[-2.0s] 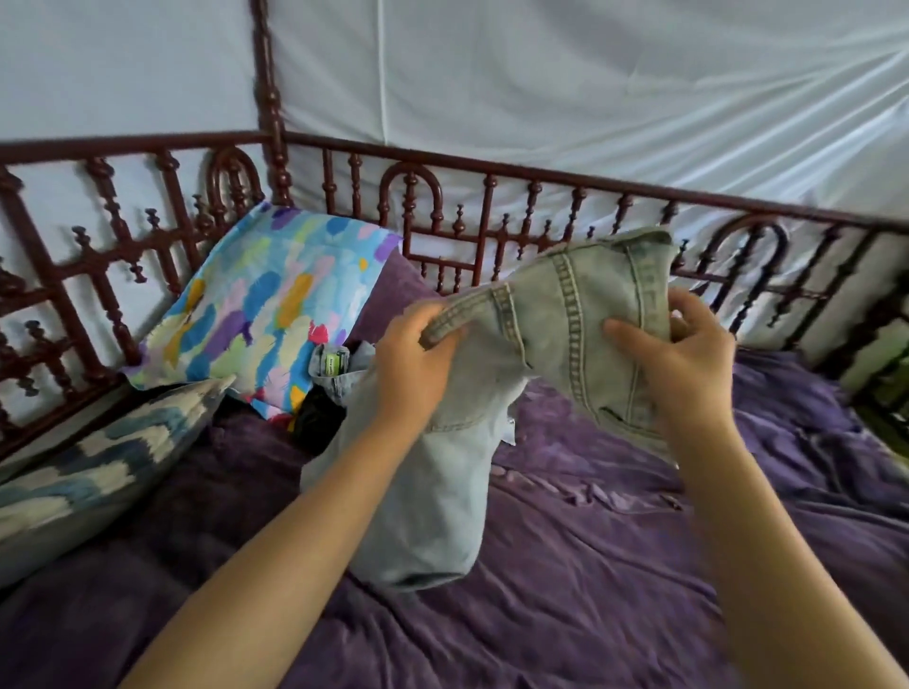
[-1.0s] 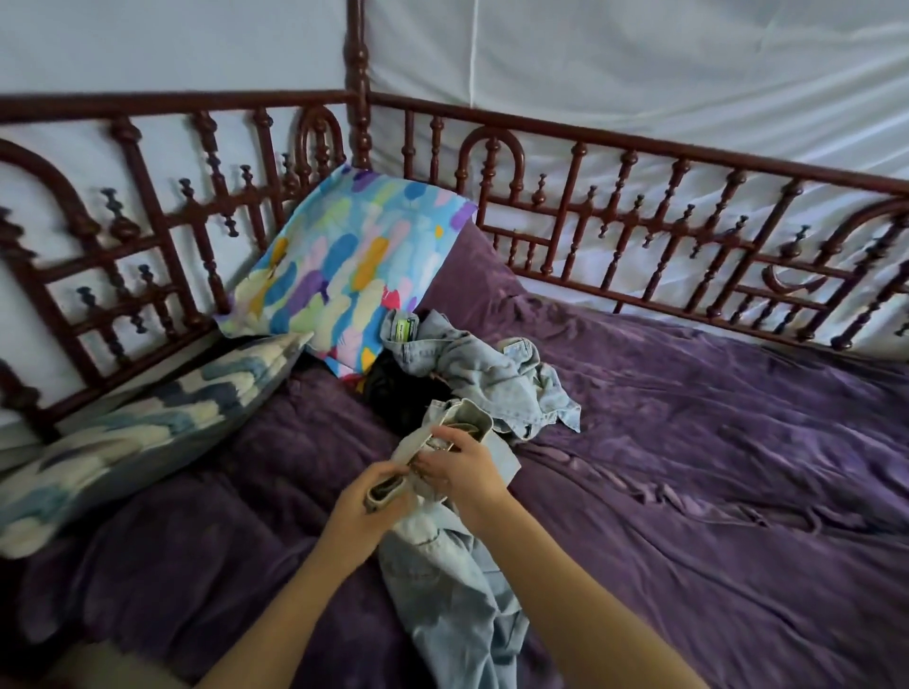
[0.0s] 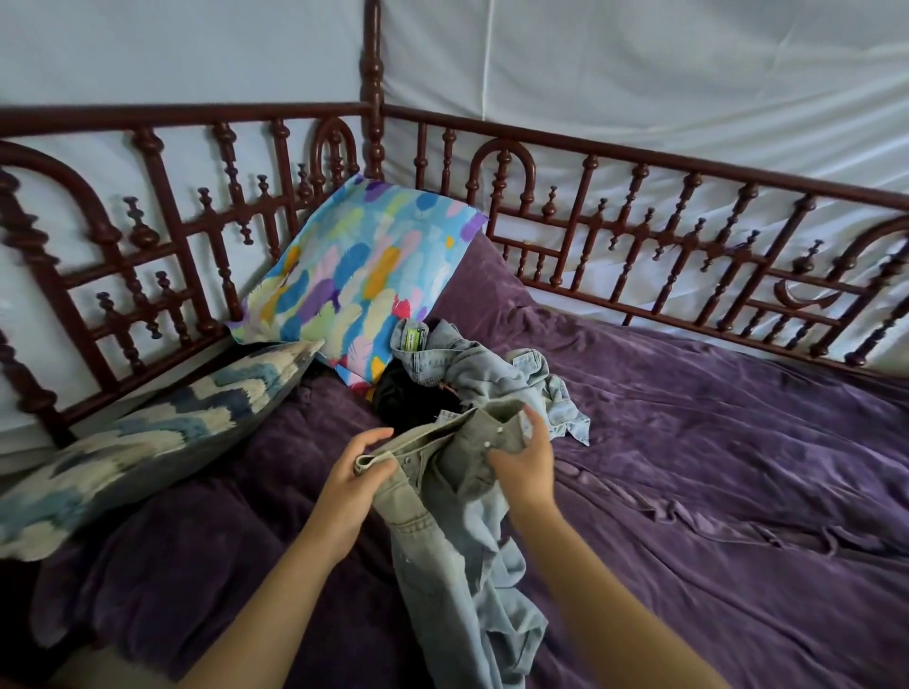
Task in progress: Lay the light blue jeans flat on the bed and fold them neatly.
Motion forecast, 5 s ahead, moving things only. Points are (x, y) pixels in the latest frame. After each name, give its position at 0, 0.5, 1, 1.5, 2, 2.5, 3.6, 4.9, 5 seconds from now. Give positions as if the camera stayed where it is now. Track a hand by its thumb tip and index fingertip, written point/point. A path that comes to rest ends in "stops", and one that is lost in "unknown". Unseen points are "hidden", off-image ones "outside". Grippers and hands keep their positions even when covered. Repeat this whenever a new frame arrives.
light blue jeans: (454, 547) (559, 473) (562, 498) (467, 538) (374, 516) (367, 571) (399, 524) (470, 516) (478, 515)
left hand: (394, 457)/(398, 431) (423, 339)/(425, 314) (409, 428)/(421, 405) (315, 584)/(296, 547) (95, 523)/(114, 498) (324, 517)/(315, 496) (464, 436)/(457, 443) (487, 392)/(490, 400) (497, 394)/(493, 390)
right hand: (491, 455)/(521, 406) (772, 305)/(766, 277) (720, 340)/(701, 323) (465, 378)/(447, 370) (382, 331)/(392, 285) (487, 552)/(510, 533) (519, 527)/(521, 523) (759, 540)/(761, 532) (781, 502)/(796, 492)

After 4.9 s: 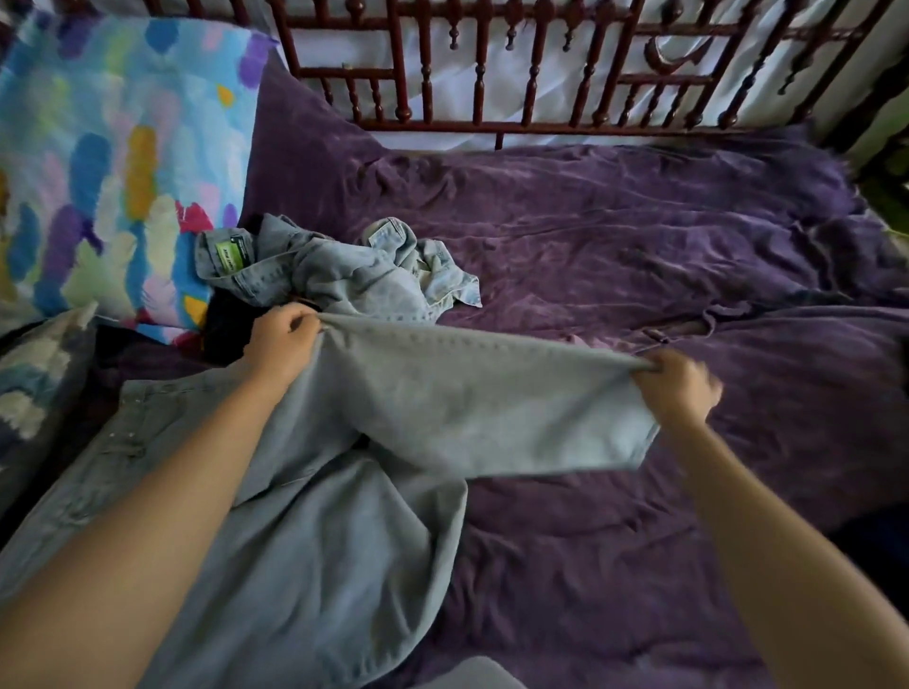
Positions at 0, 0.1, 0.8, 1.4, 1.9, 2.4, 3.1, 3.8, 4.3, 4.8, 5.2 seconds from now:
light blue jeans: (334, 469) (343, 465) (278, 491) (280, 515) (262, 516) (258, 530) (306, 520) (321, 531) (304, 523) (304, 523) (328, 525)
left hand: (306, 314)/(317, 322) (326, 310)/(323, 303) (345, 495)/(330, 471) (430, 617)/(449, 521) (378, 607)/(400, 539) (404, 607)/(429, 514) (436, 685)/(434, 623) outside/(455, 655) (407, 569)/(404, 563) (376, 410)/(359, 378) (393, 392)/(385, 372)
right hand: (643, 369)/(645, 357) (662, 322)/(675, 305) (458, 492)/(461, 495) (465, 478)/(451, 486) (425, 570)/(469, 498) (554, 464)/(550, 438) outside/(697, 678) (798, 688)/(827, 669) (616, 520)/(628, 505) (512, 395)/(514, 404) (547, 350)/(558, 367)

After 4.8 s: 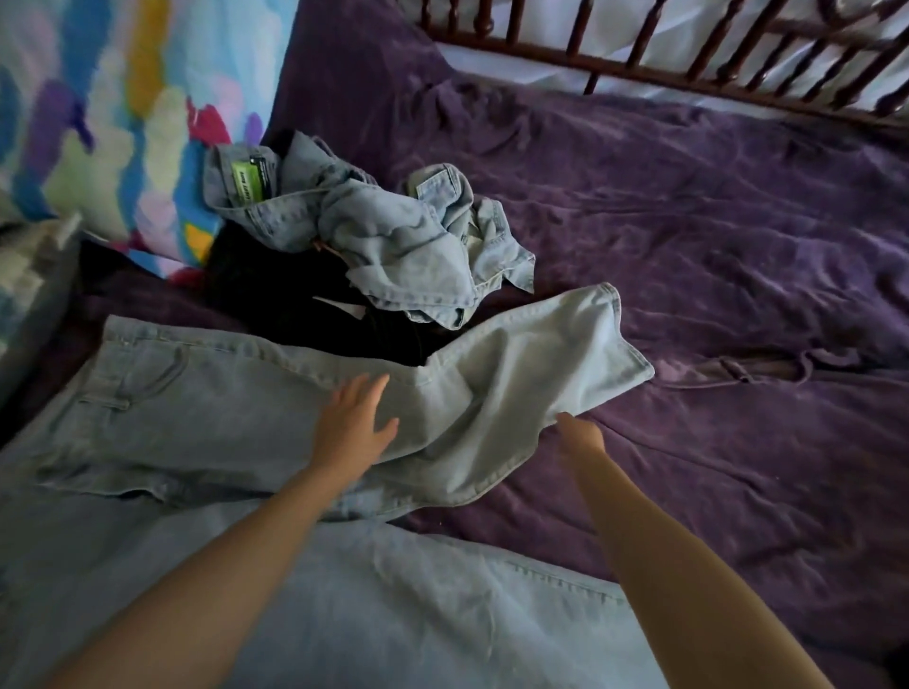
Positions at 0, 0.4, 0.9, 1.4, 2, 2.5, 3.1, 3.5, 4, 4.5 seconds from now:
light blue jeans: (284, 511) (320, 519) (369, 499) (367, 517) (304, 510) (304, 501) (239, 495) (206, 613) (289, 646) (351, 604)
left hand: (394, 413)/(380, 369) (416, 389)/(410, 360) (434, 371)/(418, 325) (369, 539)/(353, 488) (157, 428)/(145, 378) (156, 341)/(160, 322) (10, 340)/outside outside outside outside/(196, 641)
right hand: (556, 419)/(554, 427) (604, 367)/(610, 386) (787, 458)/(786, 440) (643, 545)/(660, 526) (418, 412)/(425, 363) (411, 355)/(418, 345) (405, 402)/(425, 424) (333, 647)/(385, 664) outside outside/(456, 665)

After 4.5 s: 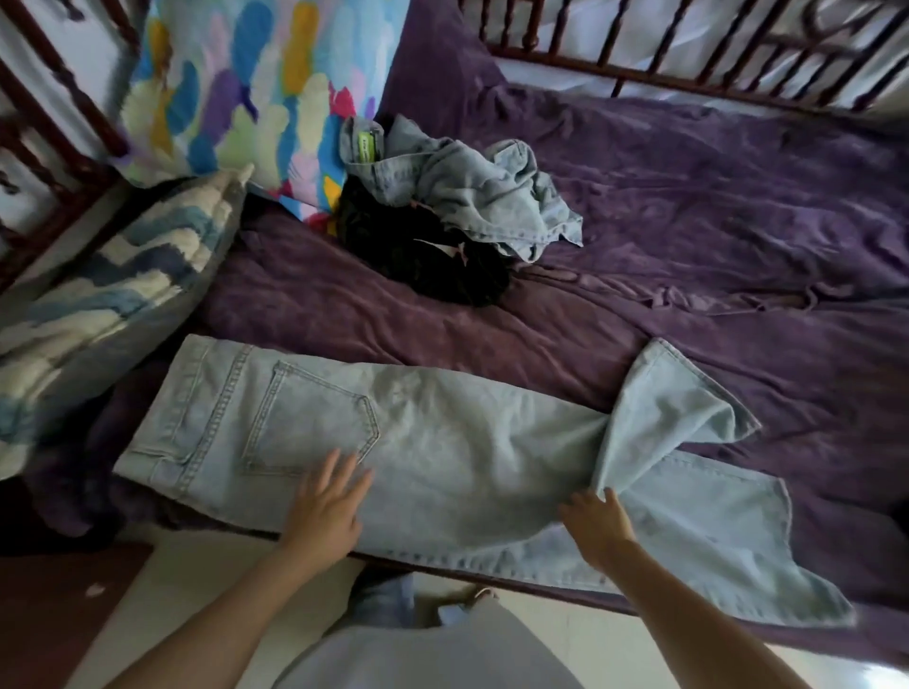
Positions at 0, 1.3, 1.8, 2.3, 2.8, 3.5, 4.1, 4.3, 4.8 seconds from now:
light blue jeans: (462, 469) (457, 469) (464, 474) (465, 468) (480, 468) (473, 474) (500, 500) (453, 489) (326, 422)
left hand: (356, 516)/(368, 462) (509, 552)/(518, 547) (535, 570)/(519, 556) (581, 531)/(571, 515) (591, 549)/(581, 520) (562, 571)/(575, 570) (514, 414)/(527, 412) (401, 323)/(449, 356) (218, 360)/(226, 311)
right hand: (581, 528)/(558, 497) (691, 569)/(701, 563) (709, 484)/(747, 480) (825, 612)/(817, 609) (841, 595)/(854, 593) (825, 599)/(835, 608) (679, 387)/(688, 392) (482, 352)/(505, 364) (354, 422)/(358, 402)

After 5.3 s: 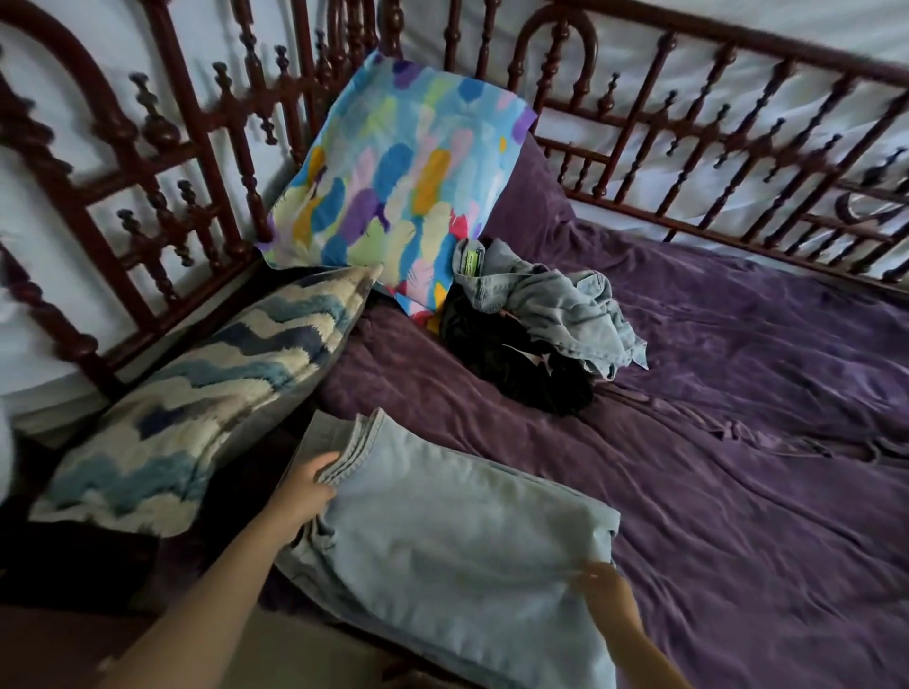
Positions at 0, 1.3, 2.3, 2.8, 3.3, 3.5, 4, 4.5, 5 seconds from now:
light blue jeans: (454, 547) (430, 547) (484, 546) (433, 546) (436, 533) (400, 516) (373, 505) (351, 514) (368, 479)
left hand: (331, 487)/(336, 454) (568, 523)/(558, 504) (584, 408)/(578, 407) (541, 539)/(539, 498) (408, 551)/(404, 506) (334, 467)/(370, 478) (327, 466)/(339, 442) (288, 688)/(333, 546) (323, 564)/(346, 516)
right hand: (578, 588)/(573, 576) (591, 637)/(605, 628) (603, 643)/(605, 621) (606, 664)/(610, 647) (524, 540)/(527, 486) (381, 524)/(391, 452) (345, 545)/(345, 527) outside/(368, 621) (429, 652)/(405, 583)

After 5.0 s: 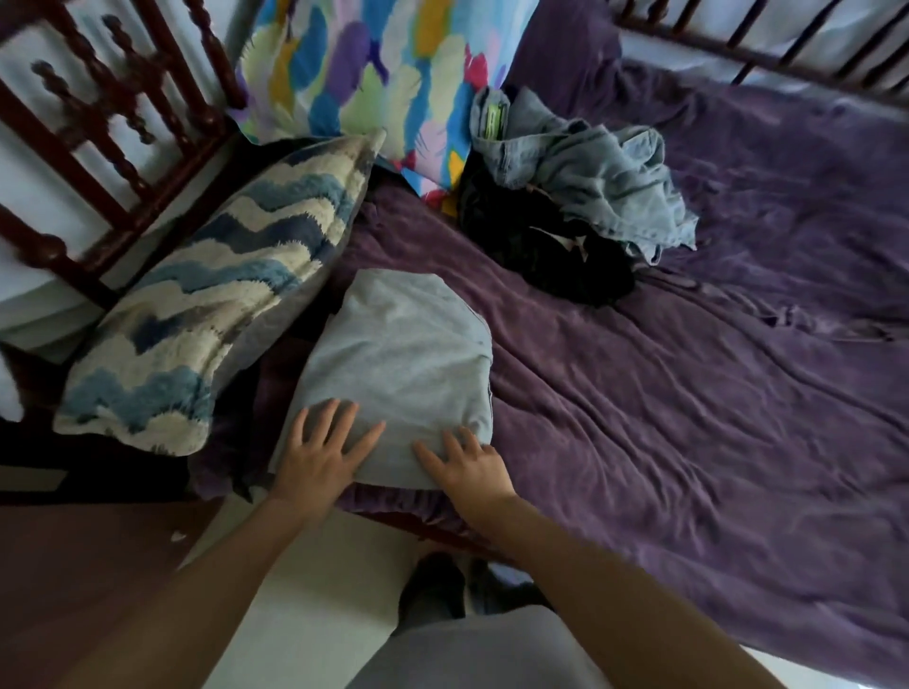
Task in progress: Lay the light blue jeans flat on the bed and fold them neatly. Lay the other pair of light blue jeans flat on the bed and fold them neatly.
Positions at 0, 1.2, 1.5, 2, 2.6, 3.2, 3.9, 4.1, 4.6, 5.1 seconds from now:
light blue jeans: (391, 384) outside outside outside outside outside hidden hidden hidden hidden
left hand: (353, 466)/(372, 420) outside outside outside outside outside (808, 641)/(763, 570) (740, 547)/(697, 474) (555, 370)/(524, 325) (485, 217)/(472, 185)
right hand: (465, 543)/(437, 481) outside outside outside outside outside outside (908, 449)/(896, 382) (699, 330)/(684, 284) (641, 246)/(645, 214)

